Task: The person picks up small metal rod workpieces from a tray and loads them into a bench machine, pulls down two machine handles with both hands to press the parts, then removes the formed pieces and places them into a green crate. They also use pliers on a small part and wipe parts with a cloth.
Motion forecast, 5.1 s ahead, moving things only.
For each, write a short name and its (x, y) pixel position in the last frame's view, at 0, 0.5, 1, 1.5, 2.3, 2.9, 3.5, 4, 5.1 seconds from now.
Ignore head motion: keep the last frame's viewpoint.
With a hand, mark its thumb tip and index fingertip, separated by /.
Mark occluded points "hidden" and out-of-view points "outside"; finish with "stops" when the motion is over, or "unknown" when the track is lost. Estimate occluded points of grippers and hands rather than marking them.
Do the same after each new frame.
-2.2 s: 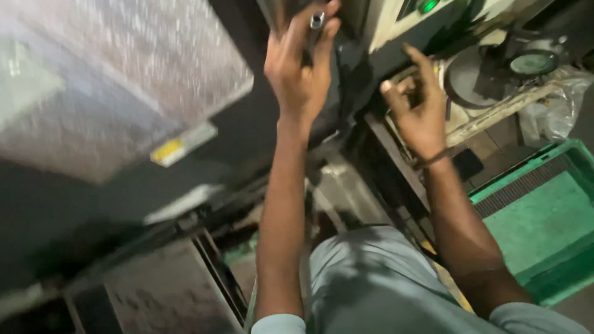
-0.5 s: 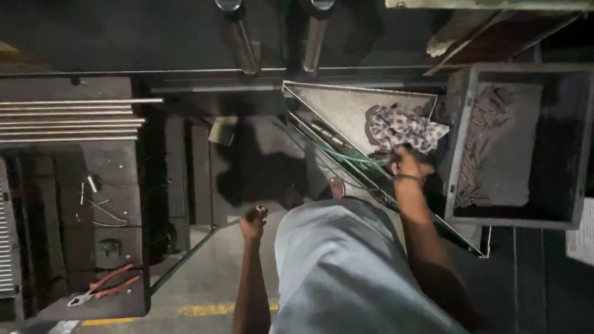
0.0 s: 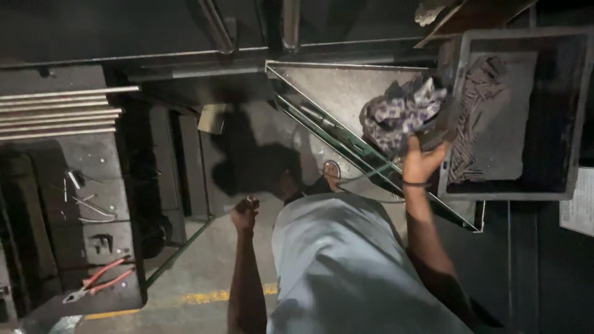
small metal pin: (251, 199) (251, 204) (284, 177) (272, 172) (251, 163) (256, 173) (275, 178) (292, 183) (166, 250)
air blow gun with blue trigger: (429, 137) (474, 110) (447, 107) (511, 132) (340, 183) (340, 184) (342, 182) (397, 149) hidden
blue and white checkered cloth: (405, 113) (410, 118) (396, 122) (398, 123) (385, 122) stops
left hand: (256, 191)/(256, 192) (252, 195)/(254, 200) (284, 184)/(286, 178) (397, 114)/(399, 107) (243, 162)/(250, 155) (246, 174)/(252, 166) (277, 196)/(271, 185) (292, 189)/(290, 181) (170, 256)/(160, 246)
right hand: (412, 131)/(438, 124) (451, 129)/(480, 117) (433, 146)/(433, 131) (468, 176)/(482, 156) (349, 200)/(340, 179) (350, 199)/(338, 179) (349, 198)/(339, 182) (398, 159)/(386, 151) (268, 104)/(275, 88)

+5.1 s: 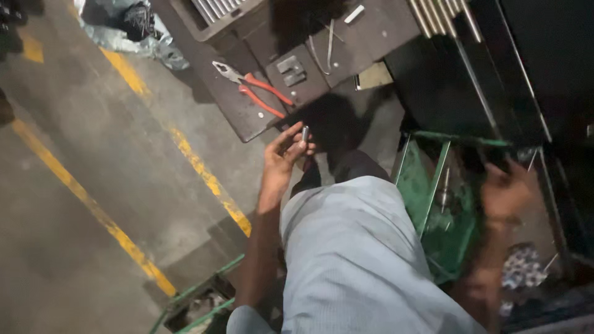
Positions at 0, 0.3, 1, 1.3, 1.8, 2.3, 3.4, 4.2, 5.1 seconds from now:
small metal pin: (305, 135) (287, 117) (267, 106) (273, 104) (263, 108) (272, 97) hidden (270, 75) (248, 167)
slotted metal gauge block: (291, 71) (291, 71) (293, 71) (272, 83) (265, 91) (265, 76) (272, 70) (286, 69) (294, 66)
left hand: (305, 144)/(302, 125) (292, 126)/(281, 107) (277, 114)/(260, 101) (284, 110)/(270, 95) (268, 116)/(257, 102) (280, 107)/(267, 90) (268, 92)/(265, 83) (255, 61)/(276, 72) (243, 167)/(253, 162)
right hand: (493, 163)/(509, 162) (307, 76)/(311, 63) (304, 72)/(293, 55) (284, 84)/(267, 61) (273, 87)/(260, 66) (271, 75)/(255, 51) (272, 64)/(259, 48) (283, 61)/(275, 51) outside

